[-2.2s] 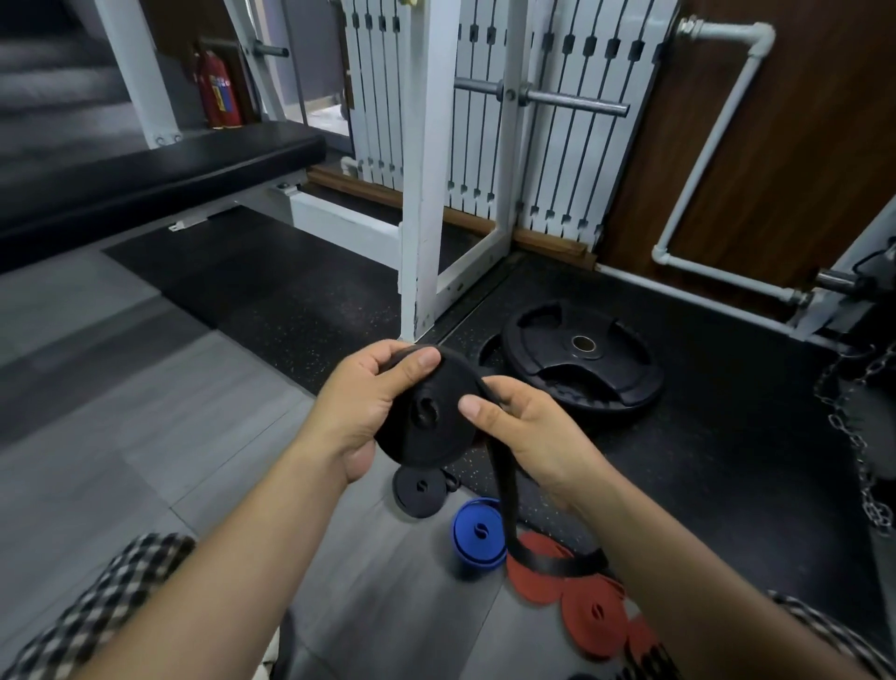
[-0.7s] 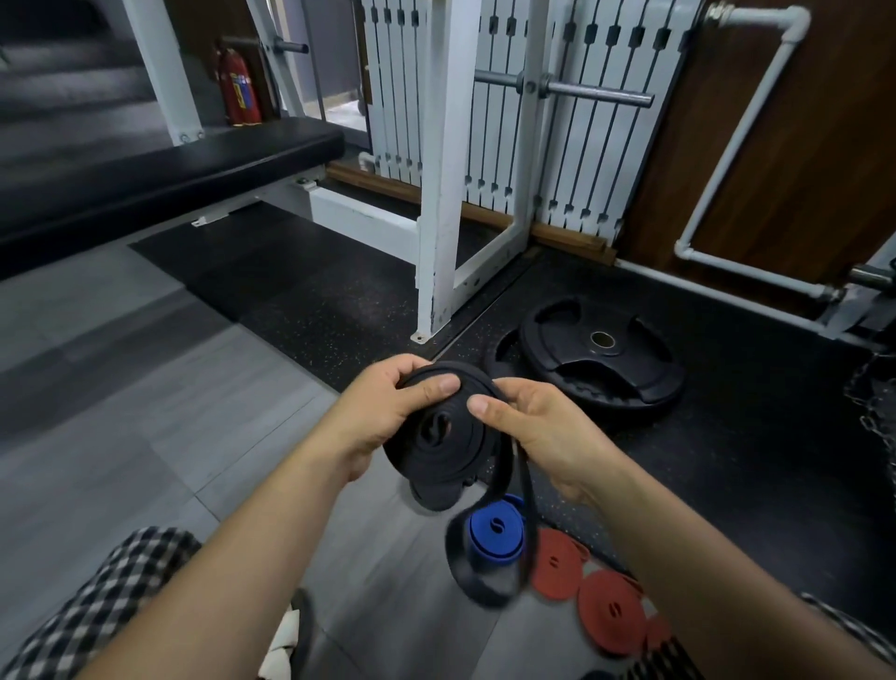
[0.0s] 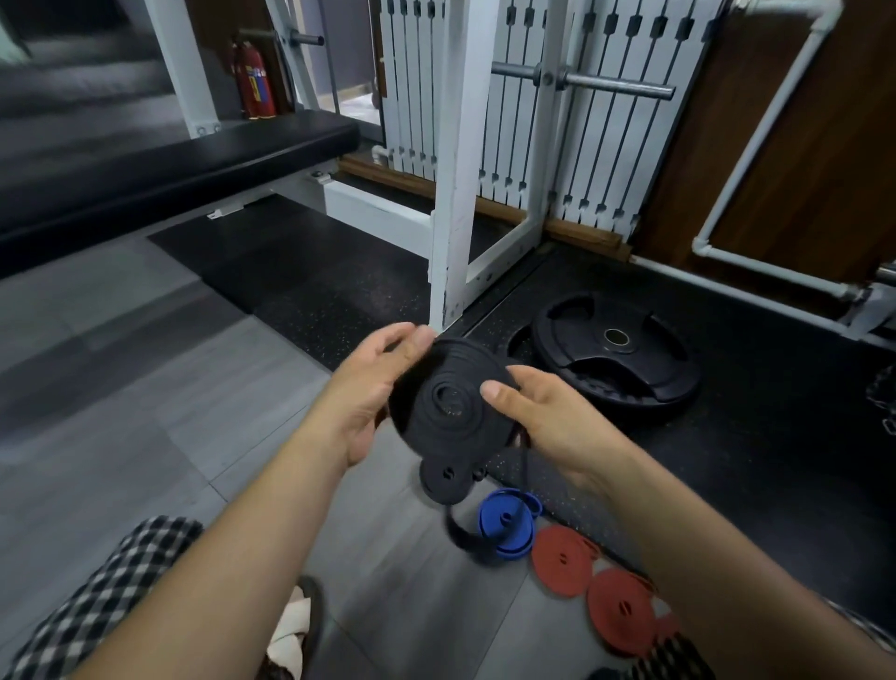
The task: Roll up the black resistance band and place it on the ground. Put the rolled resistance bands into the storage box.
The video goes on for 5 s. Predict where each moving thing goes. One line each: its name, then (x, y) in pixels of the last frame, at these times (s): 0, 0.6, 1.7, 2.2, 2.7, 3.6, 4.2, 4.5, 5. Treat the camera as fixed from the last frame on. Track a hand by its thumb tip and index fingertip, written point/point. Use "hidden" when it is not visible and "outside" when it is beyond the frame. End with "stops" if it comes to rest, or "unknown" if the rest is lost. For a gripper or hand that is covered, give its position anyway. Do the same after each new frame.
black resistance band: (451, 401) (459, 383) (386, 486) (389, 529) (400, 515) stops
left hand: (432, 331)/(434, 335) (414, 347)/(443, 358) (408, 512)/(394, 495) (408, 534)/(392, 539) (394, 514)/(419, 535) (419, 522)/(424, 544) (475, 525)/(473, 518) (482, 501)/(481, 487) (535, 550)/(509, 479)
right hand: (476, 383)/(464, 388) (486, 355)/(481, 361) (402, 493)/(421, 493) (417, 527)/(414, 518) (423, 510)/(427, 500) (434, 510)/(442, 491) (500, 499)/(495, 486) (536, 499)/(526, 481) (535, 497)/(528, 489)

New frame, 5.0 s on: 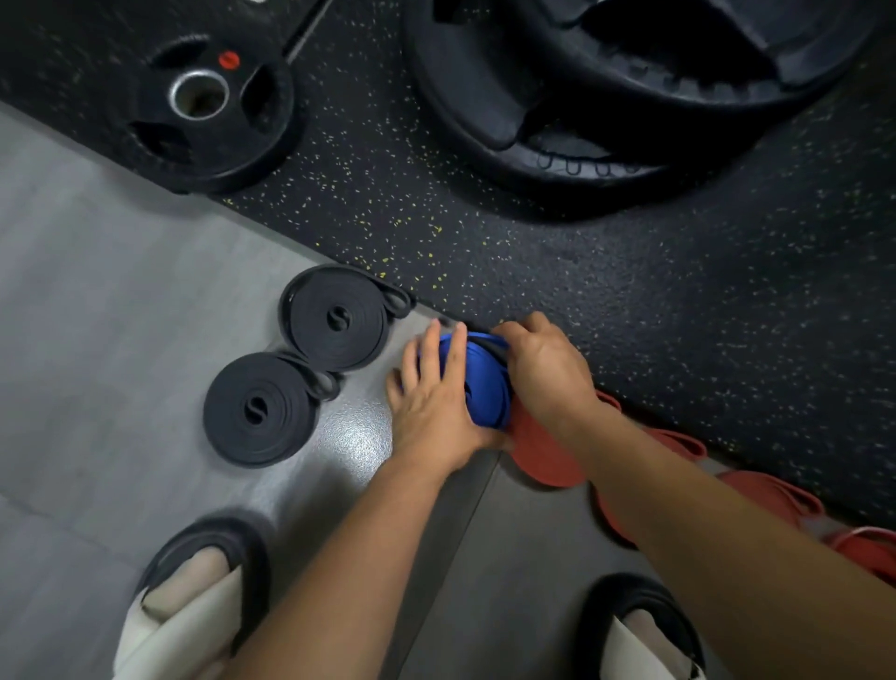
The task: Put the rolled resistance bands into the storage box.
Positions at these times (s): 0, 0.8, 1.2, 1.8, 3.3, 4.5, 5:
blue resistance band: (476, 381) (468, 384) (455, 390) (461, 387) (766, 509) (631, 586) (655, 612)
left hand: (512, 436)/(459, 316) (502, 432)/(438, 321) (444, 388)/(410, 376) (461, 370)/(438, 381) (760, 325)/(810, 435) (682, 567)/(665, 523) (692, 585)/(690, 550)
right hand: (510, 343)/(495, 322) (476, 381)/(503, 350) (469, 385)/(504, 353) (476, 369)/(502, 350) outside (667, 550)/(652, 514) (703, 570)/(681, 535)

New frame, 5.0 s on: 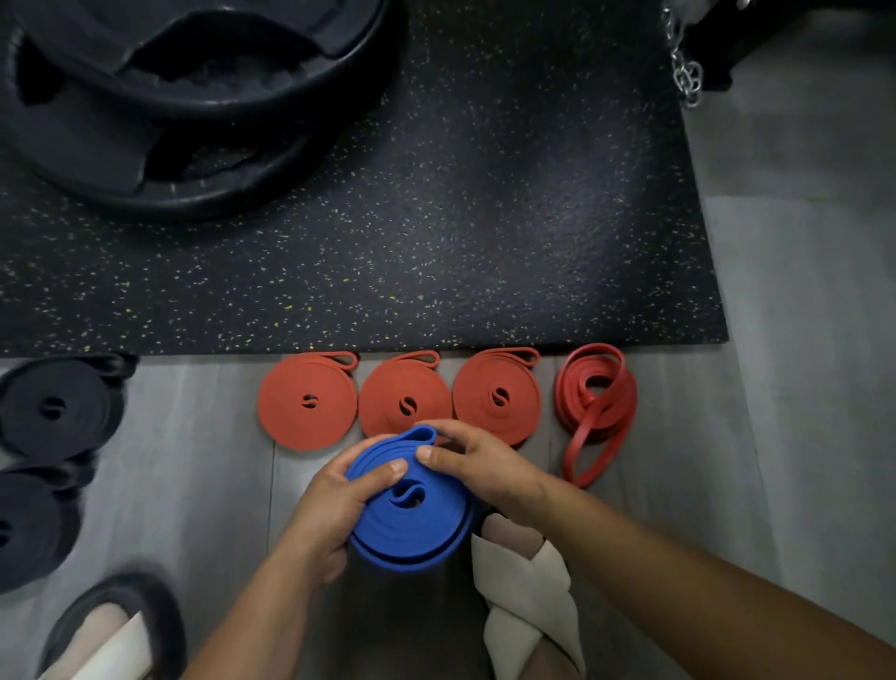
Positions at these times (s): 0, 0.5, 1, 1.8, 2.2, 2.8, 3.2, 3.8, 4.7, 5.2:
blue resistance band: (409, 501) (350, 497) (354, 496) (381, 499) (370, 465) hidden hidden hidden hidden hidden
red resistance band: (497, 397) (497, 397) (499, 398) (496, 414) (514, 383) hidden hidden hidden hidden hidden
left hand: (408, 465)/(405, 439) (359, 467)/(346, 437) (346, 464)/(344, 436) (373, 468)/(368, 441) (370, 433)/(358, 403) unknown
right hand: (413, 449)/(402, 431) (492, 382)/(511, 350) (504, 366)/(533, 353) (511, 367)/(507, 378) (547, 339)/(525, 349) unknown

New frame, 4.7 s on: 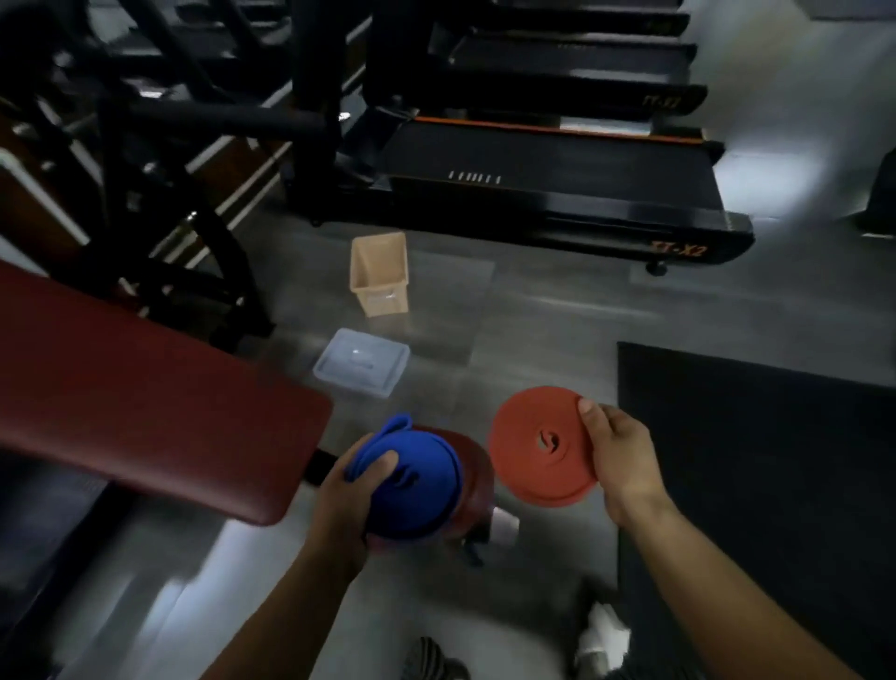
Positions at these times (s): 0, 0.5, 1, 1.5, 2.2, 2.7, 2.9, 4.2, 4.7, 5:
blue resistance band: (406, 481) (536, 311) (531, 191) (491, 162) (413, 167) (389, 202) (382, 221) hidden hidden (385, 304)
red resistance band: (546, 444) (608, 254) (594, 144) (509, 119) (410, 131) (389, 169) (388, 189) (389, 273) (387, 279) (380, 277)
left hand: (396, 457)/(399, 429) (521, 293)/(511, 289) (520, 178)/(509, 183) (478, 153)/(471, 161) (401, 163)/(399, 176) (378, 200)/(376, 213) (371, 222)/(369, 231) unknown
right hand: (582, 398)/(566, 412) (620, 219)/(607, 236) (600, 120)/(592, 136) (504, 98)/(500, 112) (396, 117)/(398, 129) (377, 159)/(380, 168) (378, 180)/(383, 188) (379, 266)/(383, 271) stops

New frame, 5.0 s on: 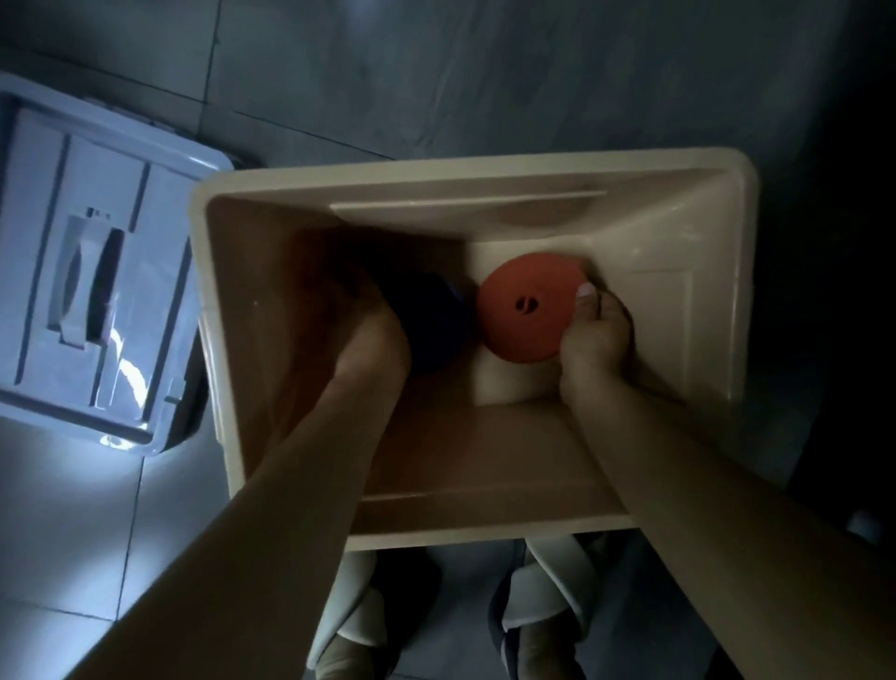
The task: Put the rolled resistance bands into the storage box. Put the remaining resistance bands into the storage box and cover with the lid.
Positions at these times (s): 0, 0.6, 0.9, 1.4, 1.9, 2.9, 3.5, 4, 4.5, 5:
red resistance band: (531, 306) (526, 294) (532, 295) (535, 287) (533, 293) (533, 293) (533, 293) hidden hidden hidden
left hand: (396, 315)/(392, 277) (517, 336)/(528, 332) (519, 336)/(531, 339) (526, 321)/(530, 347) (526, 409)/(507, 395) unknown
right hand: (584, 282)/(575, 287) (569, 291)/(551, 287) (568, 302)/(550, 293) (561, 317)/(604, 280) (544, 398)/(565, 351) unknown

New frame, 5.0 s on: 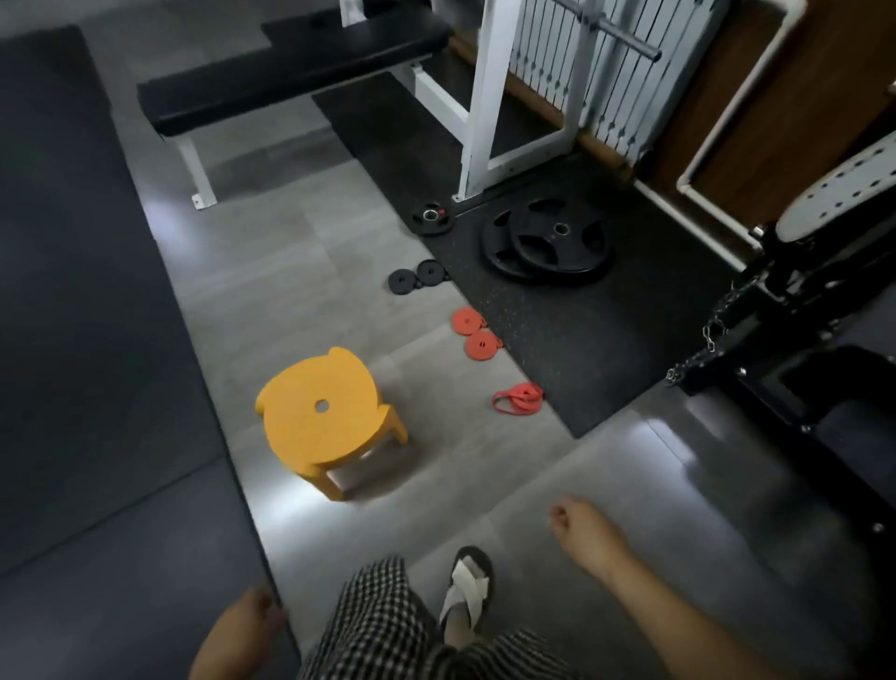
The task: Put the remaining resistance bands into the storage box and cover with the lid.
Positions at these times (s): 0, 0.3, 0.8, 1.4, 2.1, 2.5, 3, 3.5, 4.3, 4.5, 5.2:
red resistance band: (466, 321) (466, 321) (466, 321) (466, 321) (466, 321) (466, 322) (464, 323) (459, 327) (461, 335) (463, 333) (496, 298)
red resistance band: (482, 345) (482, 345) (482, 345) (482, 345) (482, 345) (482, 343) (480, 343) (480, 344) (485, 345) (489, 346) (523, 315)
left hand: (284, 614)/(275, 617) (332, 449)/(320, 450) (432, 270)/(424, 269) (462, 298)/(456, 298) (464, 336)/(476, 310) (466, 336)/(477, 311) (467, 336)/(477, 313) (459, 341)/(470, 322) (464, 349)/(470, 329) (466, 346)/(472, 327) (496, 314)/(512, 295)
right hand: (551, 515)/(550, 527) (527, 397)/(527, 404) (532, 324)/(534, 317) (508, 333)/(508, 337) (481, 347)/(500, 340) (479, 345)/(500, 338) (466, 351)/(487, 333) (470, 350)/(484, 330) (474, 350)/(489, 335) (476, 351)/(493, 337) (502, 316)/(531, 305)

